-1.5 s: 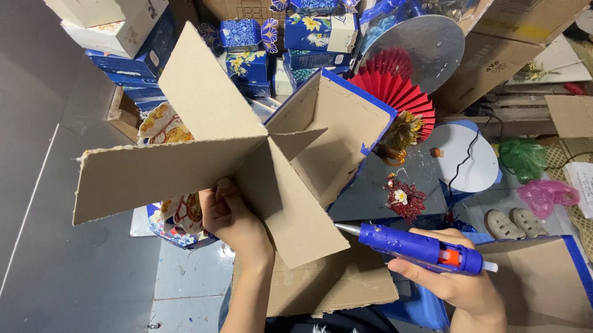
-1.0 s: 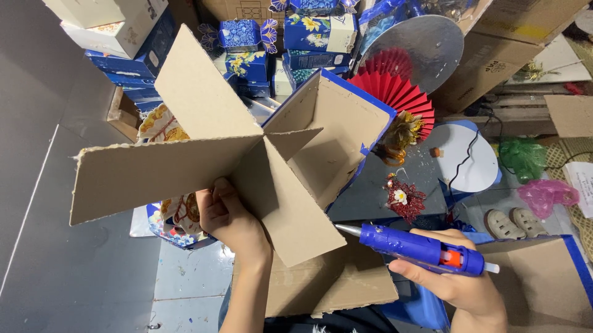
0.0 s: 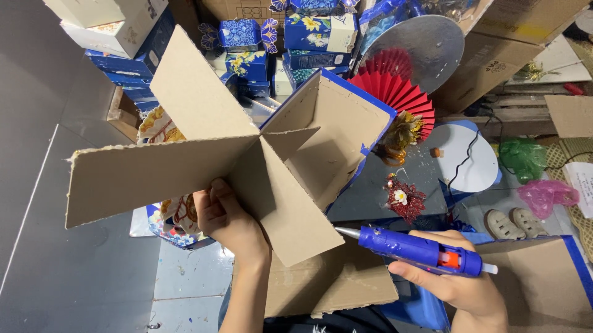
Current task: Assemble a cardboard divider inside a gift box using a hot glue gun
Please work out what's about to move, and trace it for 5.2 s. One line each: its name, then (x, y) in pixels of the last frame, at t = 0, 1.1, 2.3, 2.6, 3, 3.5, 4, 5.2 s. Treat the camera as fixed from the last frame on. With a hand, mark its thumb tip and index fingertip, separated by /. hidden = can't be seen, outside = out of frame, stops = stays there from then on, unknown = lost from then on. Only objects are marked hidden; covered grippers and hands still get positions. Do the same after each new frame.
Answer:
cross-shaped cardboard divider: (248, 154) (245, 154) (242, 154) (241, 154) (262, 150) (311, 186) (329, 205) (348, 192)
blue hot glue gun: (415, 249) (417, 251) (421, 253) (420, 254) (476, 218) (547, 199) (493, 163) (425, 174)
left hand: (220, 186)/(226, 201) (214, 184)/(224, 194) (212, 185)/(219, 183) (214, 186)/(220, 197) (237, 169)/(248, 183) (294, 179)/(308, 182) (310, 189)/(311, 205) (322, 190)/(317, 206)
right hand: (388, 265)/(423, 269) (389, 267)/(427, 272) (394, 269)/(426, 273) (394, 273)/(420, 275) (454, 242)/(441, 237) (558, 170)/(571, 163) (428, 158)/(432, 172) (369, 180)/(398, 190)

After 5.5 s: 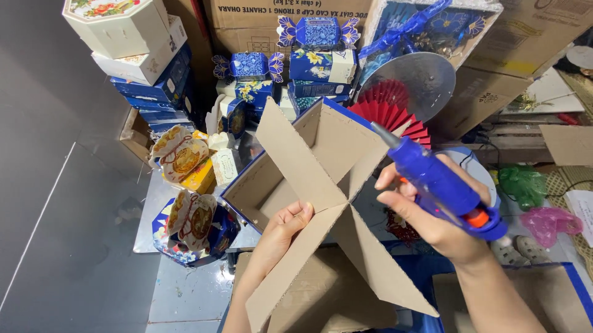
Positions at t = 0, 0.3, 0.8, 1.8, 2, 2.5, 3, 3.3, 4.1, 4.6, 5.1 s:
cross-shaped cardboard divider: (337, 206) (344, 211) (340, 213) (339, 203) (338, 203) (327, 201) (335, 207) (337, 209) (318, 205) (317, 206) (314, 224)
blue hot glue gun: (441, 185) (414, 197) (394, 215) (398, 205) (395, 209) (463, 174) (405, 200) (400, 200) (542, 155) (515, 170) (423, 175)
left hand: (312, 205)/(307, 223) (317, 209)/(318, 223) (308, 208)/(316, 216) (316, 207)/(305, 228) (317, 208)/(307, 227) (308, 206)/(304, 224) (310, 210)/(303, 230) (310, 210)/(302, 232) (293, 203)/(287, 224) (293, 203)/(287, 225) (301, 209)/(306, 225)
right hand: (381, 194)/(404, 194) (363, 206)/(373, 191) (359, 215)/(363, 194) (352, 202)/(363, 164) (350, 199)/(362, 167) (392, 178)/(395, 181) (356, 197)/(365, 179) (355, 195)/(367, 181) (496, 180)/(481, 162) (455, 206)/(458, 188) (409, 197)/(423, 182)

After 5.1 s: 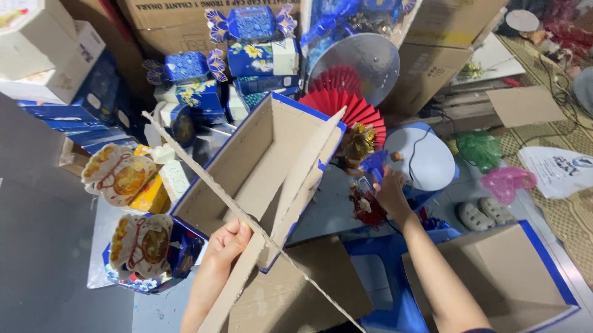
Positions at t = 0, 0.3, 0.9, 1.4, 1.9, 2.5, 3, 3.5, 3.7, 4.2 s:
cross-shaped cardboard divider: (266, 237) (260, 243) (271, 241) (273, 256) (279, 259) (276, 260) (268, 257) (268, 258) (272, 258) (276, 248)
blue hot glue gun: (375, 165) (342, 188) stops
left hand: (249, 223)/(259, 239) (244, 226)/(244, 245) (242, 234)/(242, 255) (234, 240)/(236, 255) (238, 240)/(238, 258) (238, 238)/(235, 259) (232, 240)/(230, 263) (241, 237)/(238, 260) (243, 239)/(244, 259) (232, 236)/(229, 263)
right hand: (374, 182)/(386, 166) (379, 170)/(384, 173) (276, 253)/(266, 237) (296, 263)/(307, 250) (307, 262)/(328, 264) (304, 248)/(288, 260) (384, 160)/(402, 163) (305, 261)/(285, 246) (291, 259)/(287, 246) (332, 207)/(328, 192)

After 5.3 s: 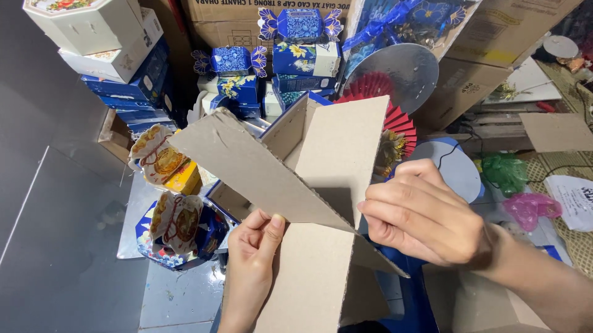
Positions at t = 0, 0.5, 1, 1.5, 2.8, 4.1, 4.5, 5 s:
cross-shaped cardboard divider: (332, 228) (332, 234) (333, 232) (335, 229) (324, 233) (321, 240) (312, 239) (316, 237)
right hand: (363, 219)/(363, 206) (450, 155)/(442, 158) (384, 211)/(374, 193) (374, 203)/(374, 197) (428, 132)/(428, 133) (413, 121)/(419, 125) (429, 121)/(450, 127) (398, 149)/(399, 139)

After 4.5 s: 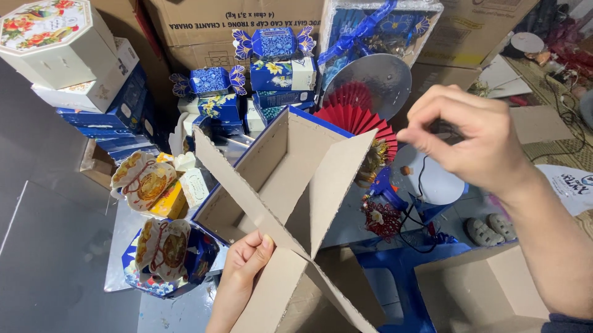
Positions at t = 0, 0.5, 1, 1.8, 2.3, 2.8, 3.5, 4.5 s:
cross-shaped cardboard divider: (300, 254) (301, 254) (301, 253) (308, 253) (321, 248) (306, 241) (309, 255) (307, 246)
left hand: (272, 238)/(266, 262) (273, 238)/(269, 261) (272, 237)/(267, 260) (275, 237)/(270, 260) (286, 233)/(279, 260) (276, 233)/(276, 255) (281, 237)/(284, 256) (271, 232)/(264, 260)
right hand: (398, 133)/(418, 137) (371, 162)/(371, 152) (396, 139)/(419, 144) (373, 173)/(375, 166) (380, 147)/(389, 159) (482, 51)/(477, 57) (370, 164)/(372, 161) (374, 195)/(387, 197)

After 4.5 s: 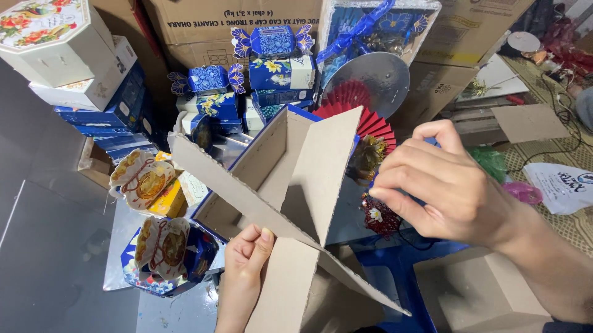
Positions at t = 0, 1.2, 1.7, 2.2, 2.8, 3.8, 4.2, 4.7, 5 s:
cross-shaped cardboard divider: (306, 243) (314, 258) (315, 250) (315, 243) (308, 249) (313, 242) stops
left hand: (270, 229)/(263, 257) (277, 235)/(272, 260) (278, 231)/(269, 260) (279, 231)/(277, 254) (279, 233)/(274, 257) (278, 231)/(272, 257) (279, 230)/(275, 254) (277, 231)/(272, 257) (280, 231)/(272, 258)
right hand: (373, 190)/(386, 192) (401, 182)/(376, 171) (369, 176)/(371, 172) (363, 185)/(374, 188) (365, 174)/(361, 165) (356, 193)/(352, 186) (353, 193)/(349, 190) (355, 205)/(346, 196) (353, 193)/(350, 196)

